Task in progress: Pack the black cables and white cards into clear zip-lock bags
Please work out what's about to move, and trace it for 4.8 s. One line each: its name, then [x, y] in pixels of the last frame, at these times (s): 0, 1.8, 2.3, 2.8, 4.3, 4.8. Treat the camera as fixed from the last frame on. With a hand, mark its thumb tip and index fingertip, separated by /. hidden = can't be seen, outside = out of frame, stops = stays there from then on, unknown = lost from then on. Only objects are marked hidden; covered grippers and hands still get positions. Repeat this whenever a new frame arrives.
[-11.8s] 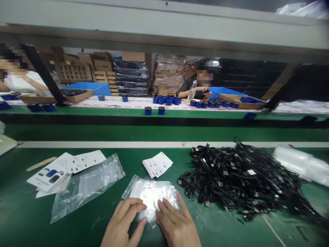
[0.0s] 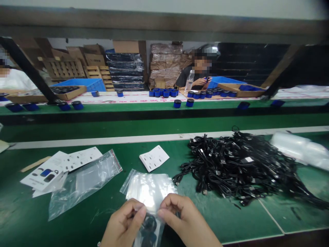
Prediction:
clear zip-lock bag: hidden [159, 198] [159, 198] [154, 194] [156, 192] [155, 199]

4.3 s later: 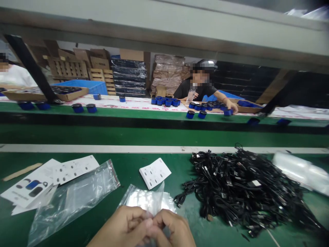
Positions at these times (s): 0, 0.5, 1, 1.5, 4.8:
clear zip-lock bag: [153, 209] [152, 218] [145, 212] [113, 178] hidden
left hand: [156, 220]/[153, 234] [155, 223]/[142, 243] unknown
right hand: [152, 225]/[151, 234] [160, 225]/[154, 216] [158, 217]/[151, 215] [143, 188]/[148, 162] unknown

